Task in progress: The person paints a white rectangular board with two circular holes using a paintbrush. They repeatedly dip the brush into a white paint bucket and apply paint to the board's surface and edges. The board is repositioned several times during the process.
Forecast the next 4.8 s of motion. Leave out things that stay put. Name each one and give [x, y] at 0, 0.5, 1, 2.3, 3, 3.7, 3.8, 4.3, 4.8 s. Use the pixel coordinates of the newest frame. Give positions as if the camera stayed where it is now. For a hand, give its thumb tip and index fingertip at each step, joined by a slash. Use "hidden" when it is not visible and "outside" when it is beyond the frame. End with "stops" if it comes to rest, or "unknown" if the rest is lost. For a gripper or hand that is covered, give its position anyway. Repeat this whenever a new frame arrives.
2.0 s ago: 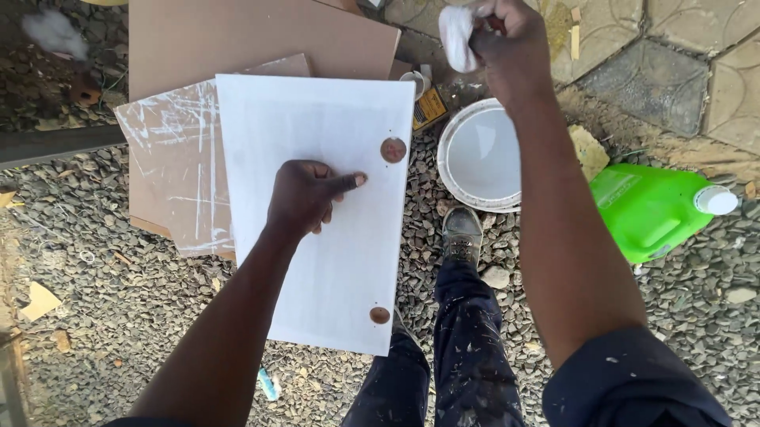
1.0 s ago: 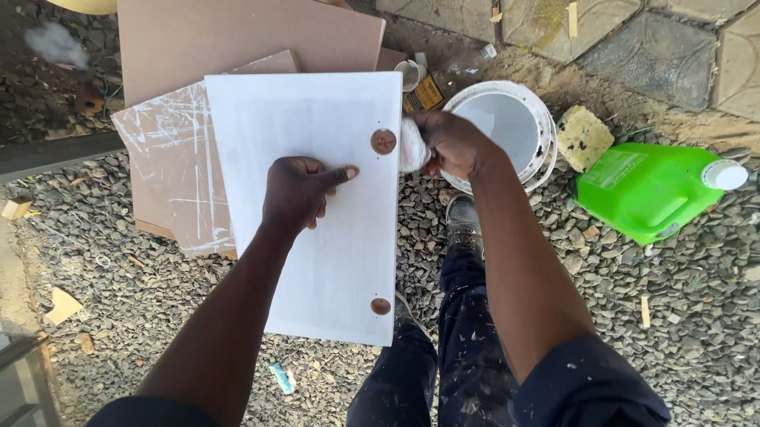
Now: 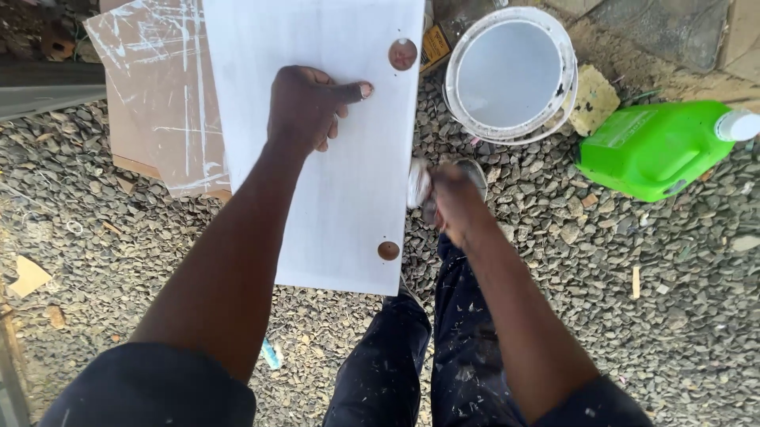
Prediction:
white board with two holes: [318, 133] [315, 124] [316, 136] [322, 152] [331, 144] [313, 151] [309, 159] [269, 117] [235, 103]
white cloth paint pad: [418, 184] outside [417, 172] [384, 295] [469, 201] [495, 147] [496, 148] [507, 130] [508, 87]
left hand: [373, 87]/[335, 110] [370, 84]/[333, 109] [373, 86]/[327, 102] [364, 89]/[335, 116] [282, 228]/[265, 216] [261, 228]/[270, 201] [263, 247]/[278, 204] [293, 236]/[290, 197] [315, 212]/[312, 211]
right hand: [428, 173]/[415, 185] outside [427, 172]/[431, 171] [387, 302]/[386, 296] [476, 204]/[460, 193] [509, 160]/[492, 155] [508, 156]/[490, 152] [517, 132]/[496, 124] [513, 87]/[525, 78]

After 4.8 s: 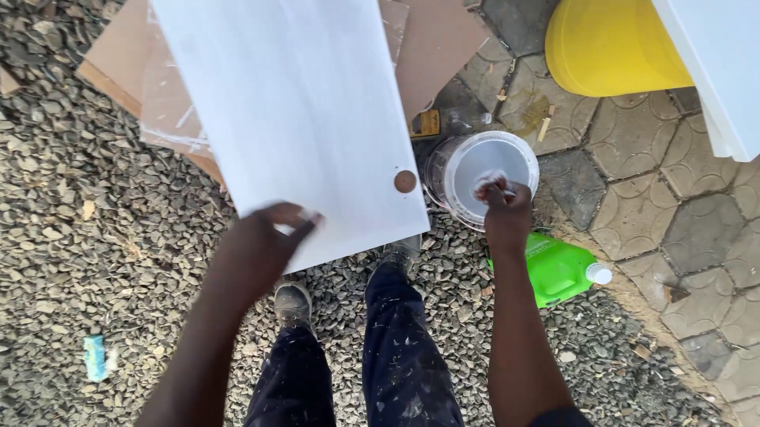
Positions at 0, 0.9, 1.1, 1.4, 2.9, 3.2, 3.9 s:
white cloth paint pad: [489, 185] [469, 167] [468, 171] [462, 184] [468, 197] [435, 163] [406, 143]
left hand: [325, 222]/[310, 218] [443, 201]/[442, 204] [437, 210]/[437, 204] [430, 218]/[428, 213] [374, 80]/[358, 127] [377, 69]/[357, 117] [374, 71]/[347, 117]
right hand: [494, 187]/[502, 184] [476, 162]/[471, 167] [480, 168]/[476, 173] [472, 177]/[469, 181] [476, 188]/[471, 193] [447, 167]/[445, 151] [415, 133]/[418, 141]

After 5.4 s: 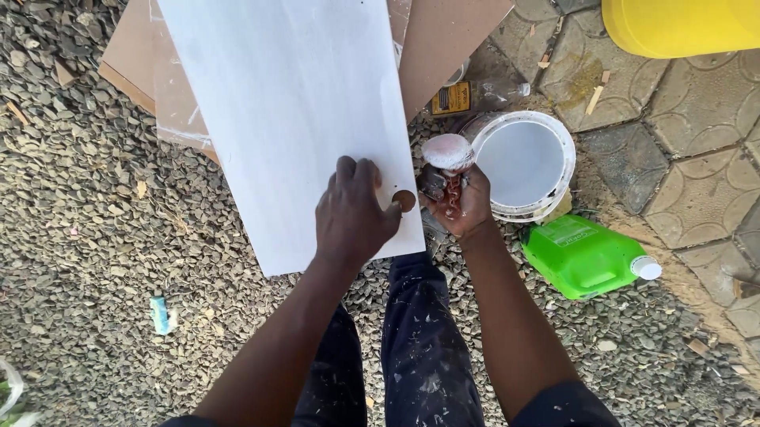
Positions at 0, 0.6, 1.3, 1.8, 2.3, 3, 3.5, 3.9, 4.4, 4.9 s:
white board with two holes: [297, 107] [314, 141] [315, 146] [316, 144] [298, 142] [284, 49] [298, 42] stops
white cloth paint pad: [446, 152] [420, 200] [396, 284] [418, 179] [402, 322] [485, 179] [415, 193] [385, 231] [465, 129] [497, 90]
left hand: [396, 208]/[376, 188] [378, 262]/[365, 249] [375, 267]/[358, 206] [379, 269]/[365, 204] [394, 251]/[367, 187] [426, 36]/[378, 54] [393, 71]/[364, 98] [396, 71]/[364, 98] [403, 72]/[356, 93] [406, 74]/[356, 98]
right hand: [453, 161]/[440, 170] [424, 205]/[415, 194] [392, 262]/[382, 267] [434, 172]/[431, 164] [411, 319]/[408, 311] [487, 190]/[492, 177] [431, 188]/[427, 192] [394, 231]/[392, 239] [466, 118]/[460, 128] [503, 107]/[496, 101]

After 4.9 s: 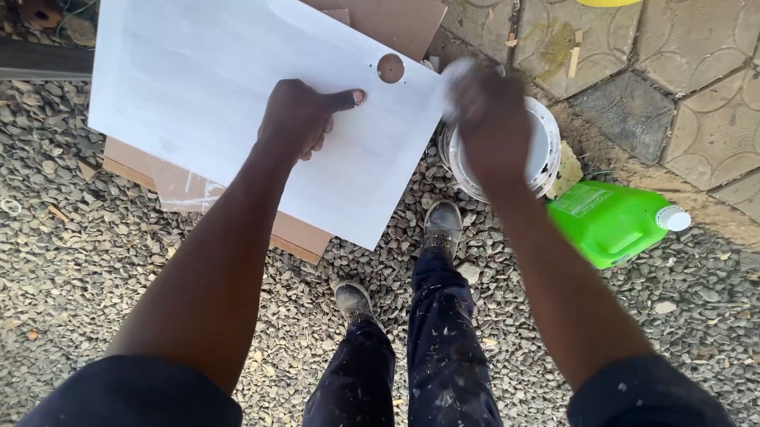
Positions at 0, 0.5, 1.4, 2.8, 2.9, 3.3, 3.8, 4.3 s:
white cloth paint pad: [457, 85] [466, 96] [428, 161] [480, 144] [483, 150] [478, 166] [482, 170] [490, 191]
left hand: [365, 95]/[325, 130] [369, 102]/[328, 139] [372, 102]/[336, 137] [446, 217]/[443, 198] [451, 209]/[440, 186] [455, 196]/[450, 181] [441, 192]/[446, 186] [458, 230]/[455, 207]
right hand: [468, 100]/[460, 96] [471, 84]/[475, 91] [428, 153]/[412, 152] [485, 141]/[484, 139] [497, 146]/[494, 151] [490, 162]/[485, 155] [481, 171]/[485, 174] [509, 186]/[496, 178]

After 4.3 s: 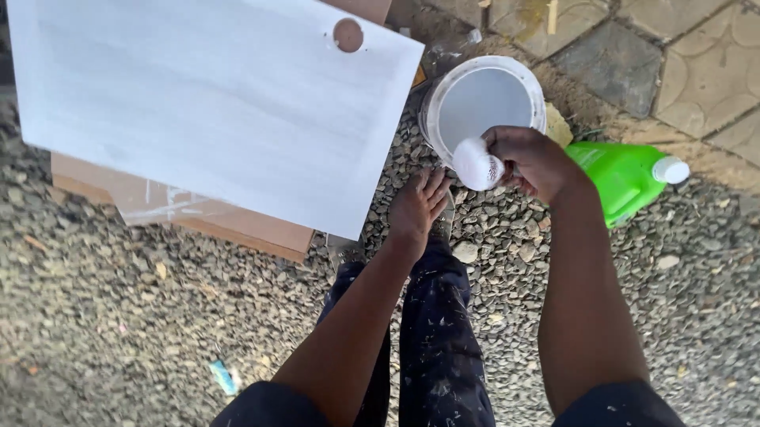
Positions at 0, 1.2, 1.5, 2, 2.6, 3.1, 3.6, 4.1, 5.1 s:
white cloth paint pad: [476, 164] [415, 110] [392, 181] [419, 100] [334, 247] [355, 214] [427, 79] [382, 229] [390, 164]
left hand: [449, 209]/[443, 186] [345, 93]/[329, 143] [343, 87]/[326, 141] [347, 87]/[327, 145] [322, 67]/[323, 144] [322, 65]/[320, 147] [358, 107]/[313, 145] [350, 106]/[321, 142] [353, 107]/[321, 147]
right hand: [495, 156]/[481, 149] [432, 109]/[429, 115] [406, 174]/[403, 173] [433, 93]/[426, 112] [341, 264]/[331, 264] [359, 220]/[356, 224] [440, 82]/[428, 76] [398, 223]/[388, 215] [379, 158]/[363, 148]

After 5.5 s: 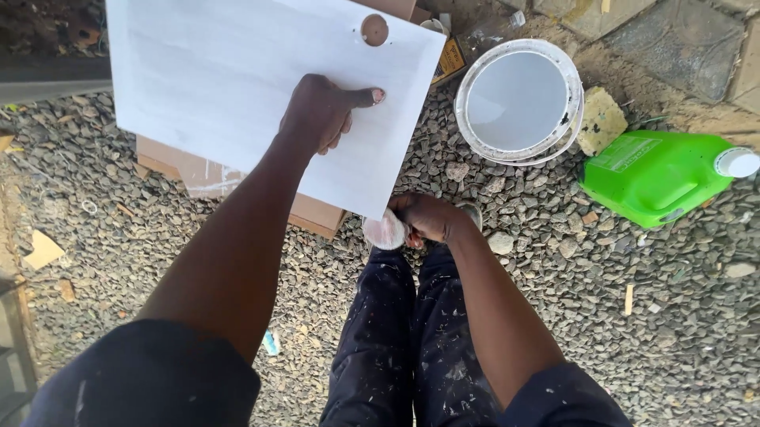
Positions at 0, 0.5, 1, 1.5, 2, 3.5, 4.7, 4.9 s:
white board with two holes: [271, 83] [270, 83] [258, 76] [287, 75] [304, 74] [323, 120] [305, 107] [305, 107]
white cloth paint pad: [384, 230] [414, 224] [385, 163] [319, 135] [278, 141] [433, 105] [507, 89] [500, 91]
left hand: [374, 94]/[349, 128] [365, 97]/[356, 135] [341, 96]/[349, 124] [185, 132]/[171, 145] [172, 119]/[182, 139] [398, 213]/[388, 193] [457, 154]/[455, 141] [454, 148]/[451, 135]
right hand: [388, 224]/[377, 220] [420, 225]/[407, 214] [388, 177]/[382, 157] [316, 153]/[317, 123] [279, 156]/[278, 133] [443, 118]/[431, 103] [507, 92]/[514, 76] [503, 89]/[507, 84]

